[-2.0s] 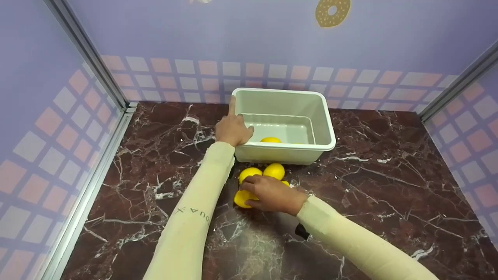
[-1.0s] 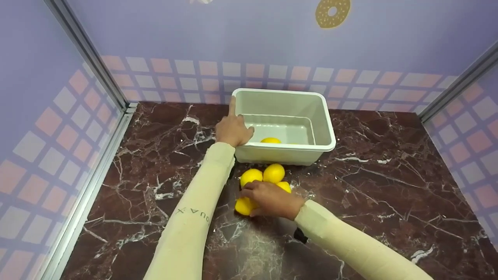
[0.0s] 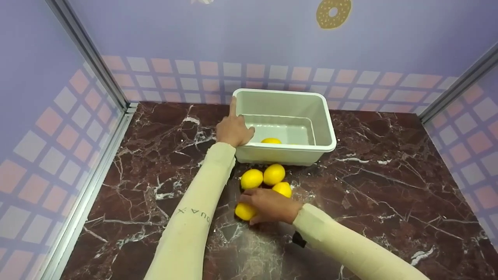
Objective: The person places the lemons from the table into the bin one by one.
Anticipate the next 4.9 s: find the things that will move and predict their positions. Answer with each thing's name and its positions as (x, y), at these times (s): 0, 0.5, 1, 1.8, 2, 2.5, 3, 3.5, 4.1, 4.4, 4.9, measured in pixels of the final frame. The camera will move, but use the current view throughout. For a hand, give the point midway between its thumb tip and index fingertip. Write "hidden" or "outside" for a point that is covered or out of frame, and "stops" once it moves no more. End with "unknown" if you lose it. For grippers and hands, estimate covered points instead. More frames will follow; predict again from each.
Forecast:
yellow lemon: (247, 210) (248, 209) (248, 206) (249, 203) (250, 201) (252, 198) (255, 194) (259, 192) (263, 190) (265, 188) (267, 187)
right hand: (243, 209) (244, 208) (244, 205) (245, 202) (246, 200) (249, 197) (252, 192) (256, 190) (260, 188) (261, 187) (263, 185)

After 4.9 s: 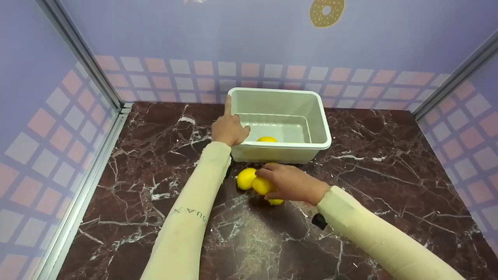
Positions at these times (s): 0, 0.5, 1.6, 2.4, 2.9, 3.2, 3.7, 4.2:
yellow lemon: (263, 185) (265, 184) (267, 180) (269, 176) (271, 173) (272, 171) (272, 169) (273, 166)
right hand: (259, 183) (261, 182) (262, 179) (264, 175) (266, 172) (266, 170) (267, 168) (267, 165)

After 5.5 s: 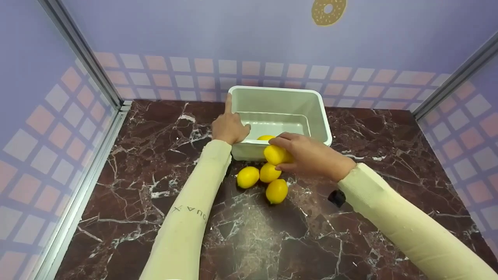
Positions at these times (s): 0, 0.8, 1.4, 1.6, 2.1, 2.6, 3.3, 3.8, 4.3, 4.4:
yellow lemon: (276, 154) (276, 148) (276, 142) (276, 140) (276, 137) (275, 134) (273, 131) (274, 128) (274, 124) (274, 123)
right hand: (270, 153) (270, 147) (270, 142) (270, 140) (271, 136) (269, 133) (268, 129) (268, 127) stops

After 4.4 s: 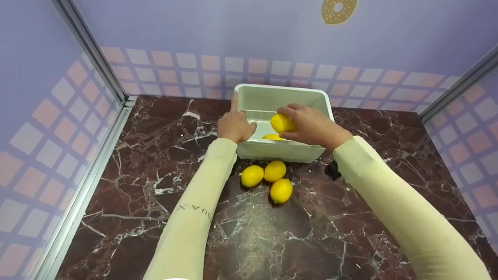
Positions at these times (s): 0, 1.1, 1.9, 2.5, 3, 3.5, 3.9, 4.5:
yellow lemon: (282, 123) (286, 114) (284, 111) (284, 111) (297, 128) stops
right hand: (276, 122) (280, 113) (278, 110) (279, 110) (281, 110) stops

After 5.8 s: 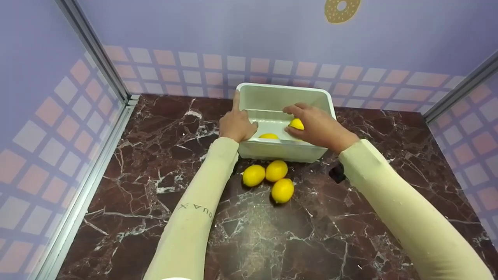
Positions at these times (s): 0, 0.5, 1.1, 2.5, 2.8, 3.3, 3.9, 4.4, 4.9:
right hand: (281, 118) (281, 122) (276, 129) (272, 147) (272, 151) (269, 156) (272, 163) (270, 166) (270, 172)

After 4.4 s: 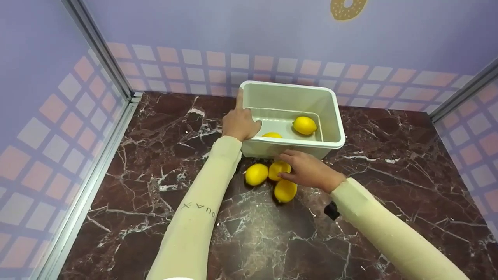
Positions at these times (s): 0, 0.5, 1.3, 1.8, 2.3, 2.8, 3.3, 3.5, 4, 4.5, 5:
right hand: (274, 165) (273, 171) (275, 173) (275, 177) (278, 177) stops

